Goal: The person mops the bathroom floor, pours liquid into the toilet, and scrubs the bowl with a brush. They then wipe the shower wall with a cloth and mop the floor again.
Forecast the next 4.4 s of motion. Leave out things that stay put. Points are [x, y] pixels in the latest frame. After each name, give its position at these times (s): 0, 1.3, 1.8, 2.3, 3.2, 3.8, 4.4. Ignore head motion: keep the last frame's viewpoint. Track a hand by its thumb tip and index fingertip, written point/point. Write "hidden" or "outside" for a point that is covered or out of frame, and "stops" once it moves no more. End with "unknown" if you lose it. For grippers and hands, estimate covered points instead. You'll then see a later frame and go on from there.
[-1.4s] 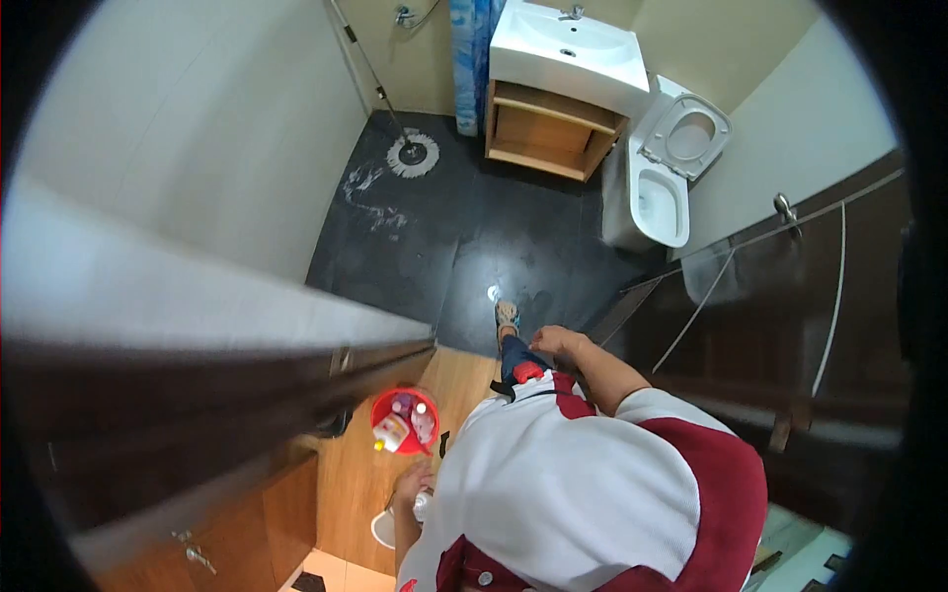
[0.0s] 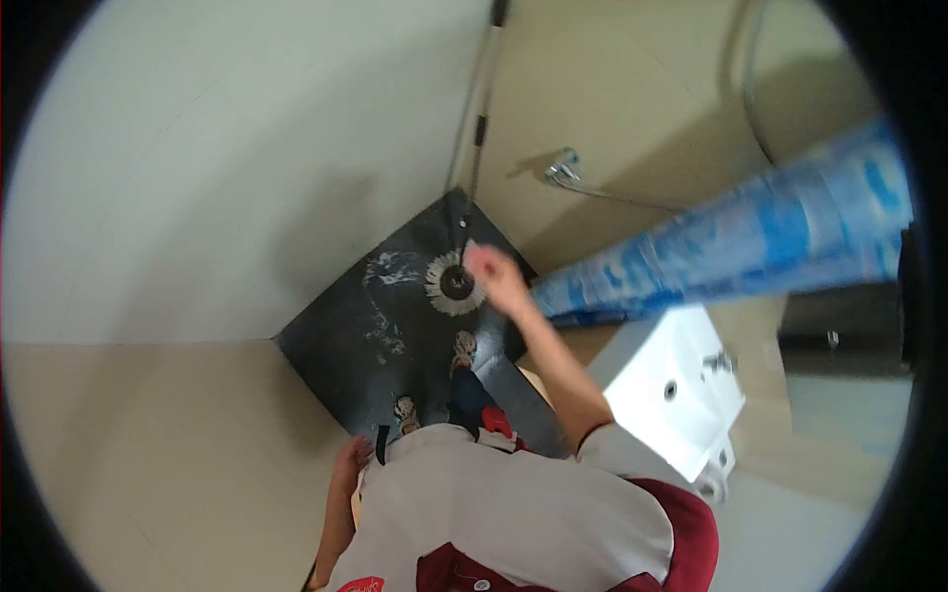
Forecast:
spin mop with metal handle: [477, 155] [430, 396] [411, 432] [467, 491] [363, 482] [399, 522] [438, 535]
left hand: [358, 445]/[368, 441] [473, 400]/[471, 385] [440, 446]/[440, 436] [499, 506]/[500, 500] [373, 470]/[373, 466] [425, 534]/[427, 529] [466, 548]/[467, 540]
right hand: [471, 268]/[469, 258] [534, 493]/[541, 454] [485, 533]/[492, 507] [567, 575]/[571, 554] [424, 554]/[422, 537] outside outside

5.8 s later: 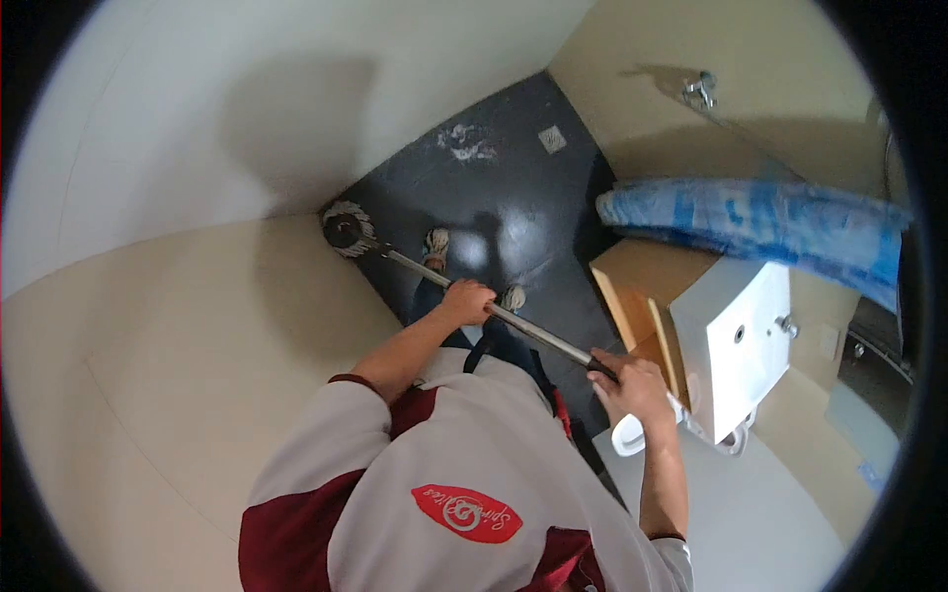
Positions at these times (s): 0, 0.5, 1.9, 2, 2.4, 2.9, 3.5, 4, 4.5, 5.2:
spin mop with metal handle: [474, 300] [444, 230] [641, 139] [644, 136] [606, 137] [472, 157] [651, 138] [620, 240] [559, 248] [591, 227]
left hand: [489, 316]/[488, 306] [471, 240]/[476, 227] [647, 166]/[653, 156] [651, 167]/[657, 157] [619, 173]/[623, 161] [495, 192]/[492, 176] [651, 164]/[656, 156] [611, 276]/[617, 271] [548, 272]/[557, 266] [560, 252]/[565, 251]
right hand: [601, 382]/[603, 359] [619, 305]/[607, 280] [748, 256]/[765, 244] [745, 253]/[760, 245] [748, 250]/[759, 224] [642, 183]/[647, 160] [732, 232]/[745, 232] [654, 386]/[676, 378] [625, 415]/[649, 394] [597, 376]/[596, 376]

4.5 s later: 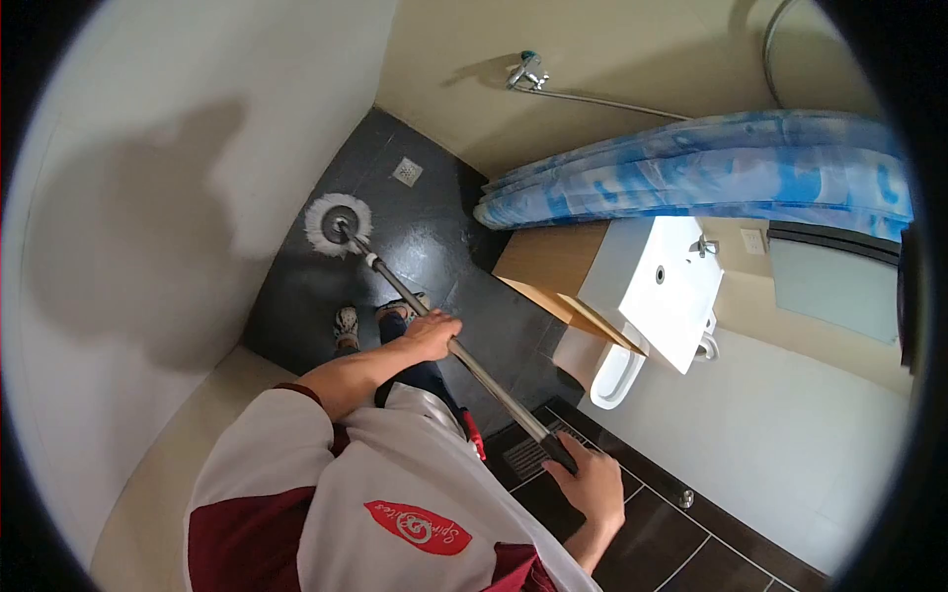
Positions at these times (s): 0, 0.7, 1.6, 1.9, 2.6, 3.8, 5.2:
spin mop with metal handle: [441, 337] [465, 287] [448, 325] [498, 354] [431, 444] [451, 300] [447, 409]
left hand: [447, 345]/[452, 336] [451, 314]/[455, 308] [427, 355]/[435, 357] [465, 375]/[475, 374] [398, 446]/[400, 448] [427, 309]/[436, 307] [419, 396]/[424, 391]
right hand: [551, 466]/[567, 437] [520, 436]/[523, 426] [466, 496]/[489, 482] [478, 549]/[508, 530] [393, 582]/[415, 568] [423, 441]/[449, 429] [498, 521]/[509, 500]

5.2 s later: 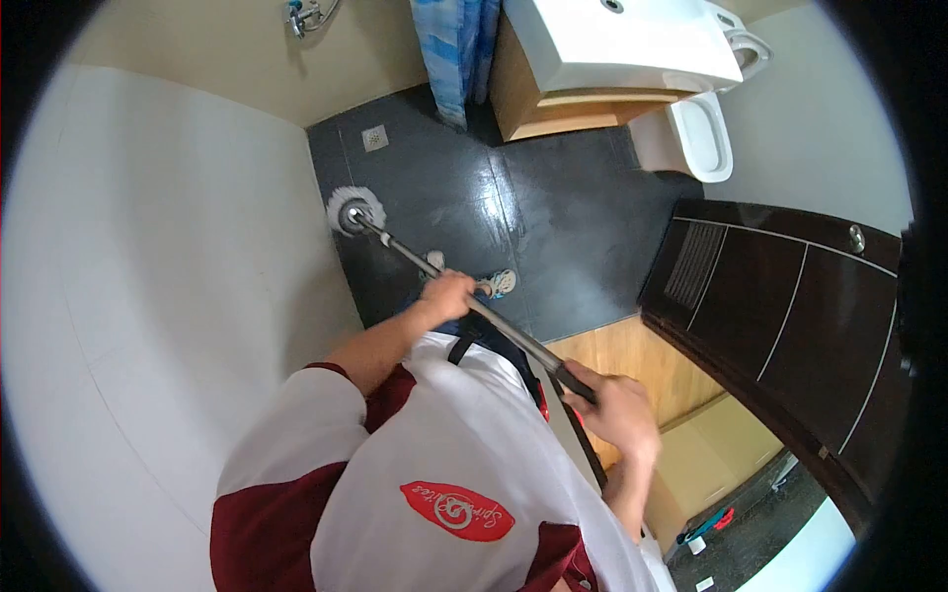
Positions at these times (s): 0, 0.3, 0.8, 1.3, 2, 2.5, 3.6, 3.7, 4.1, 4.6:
spin mop with metal handle: [467, 299] [526, 311] [446, 333] [545, 272] [502, 248] [452, 190] [599, 284] [621, 280] [683, 271] [754, 366]
left hand: [465, 302]/[468, 293] [532, 317]/[536, 313] [462, 333]/[466, 328] [550, 276]/[555, 271] [498, 276]/[506, 273] [449, 215]/[457, 211] [569, 265]/[578, 262] [590, 259]/[599, 257] [646, 270]/[653, 270] [706, 369]/[709, 371]
right hand: [572, 401]/[579, 366] [661, 460]/[670, 420] [562, 443]/[565, 407] [620, 464]/[642, 425] [527, 444]/[559, 420] [440, 351]/[466, 337] [592, 405]/[606, 394] [619, 391]/[632, 381] [694, 381]/[698, 376] [805, 459]/[798, 464]

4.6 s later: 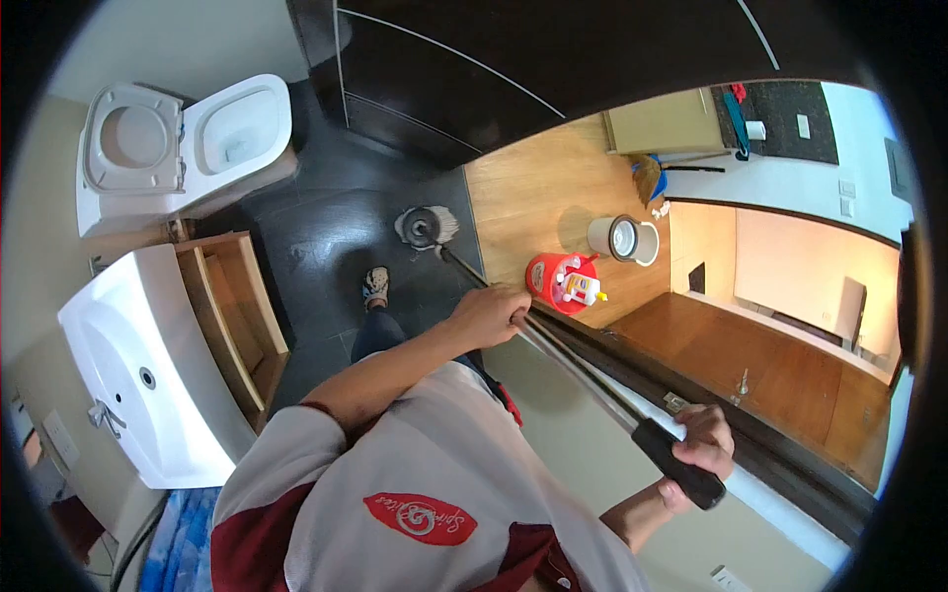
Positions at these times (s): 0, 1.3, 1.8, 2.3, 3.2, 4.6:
spin mop with metal handle: [518, 317] [763, 294] [785, 272] [781, 259] [786, 254] [761, 241]
spin mop bucket: [625, 240] [625, 240] [625, 240] [625, 240] [716, 212] [681, 203]
left hand: [512, 318]/[517, 311] [725, 302]/[725, 290] [753, 300]/[752, 290] [750, 282]/[757, 279] [747, 263]/[751, 256] [741, 260]/[742, 252]
right hand: [652, 486]/[674, 447] [827, 404]/[824, 403] [852, 330]/[845, 333] [857, 315]/[852, 317] [847, 310]/[845, 311] [800, 261]/[796, 269]

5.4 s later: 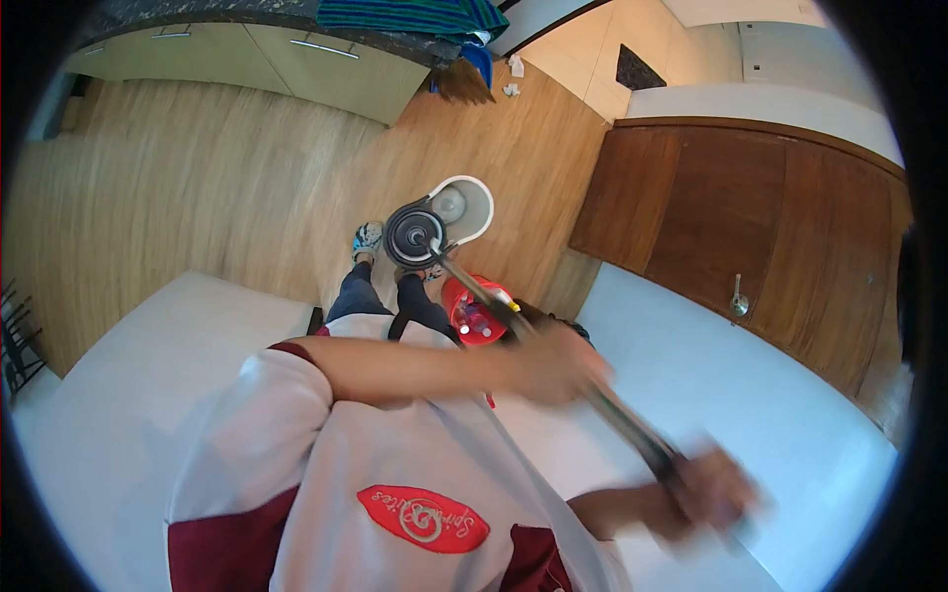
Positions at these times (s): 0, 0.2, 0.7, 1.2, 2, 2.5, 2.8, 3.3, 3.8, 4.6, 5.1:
spin mop with metal handle: [545, 352] [476, 302] [533, 350] [469, 291] [477, 310] [493, 327] [497, 384] [500, 434] [543, 421] [609, 159] [665, 96]
left hand: [550, 366]/[555, 363] [509, 325]/[503, 320] [541, 362]/[550, 350] [485, 311]/[489, 302] [463, 311]/[471, 308] [440, 297]/[448, 272] [432, 259]/[432, 277] [461, 307]/[453, 323] [518, 321]/[514, 323] [649, 6]/[646, 3] unknown
right hand: [738, 537]/[736, 543] [681, 473]/[683, 464] [687, 476]/[692, 481] [543, 348]/[548, 343] [587, 386]/[598, 370] [567, 412]/[583, 395] outside outside outside [595, 168]/[590, 176] [658, 87]/[655, 85]

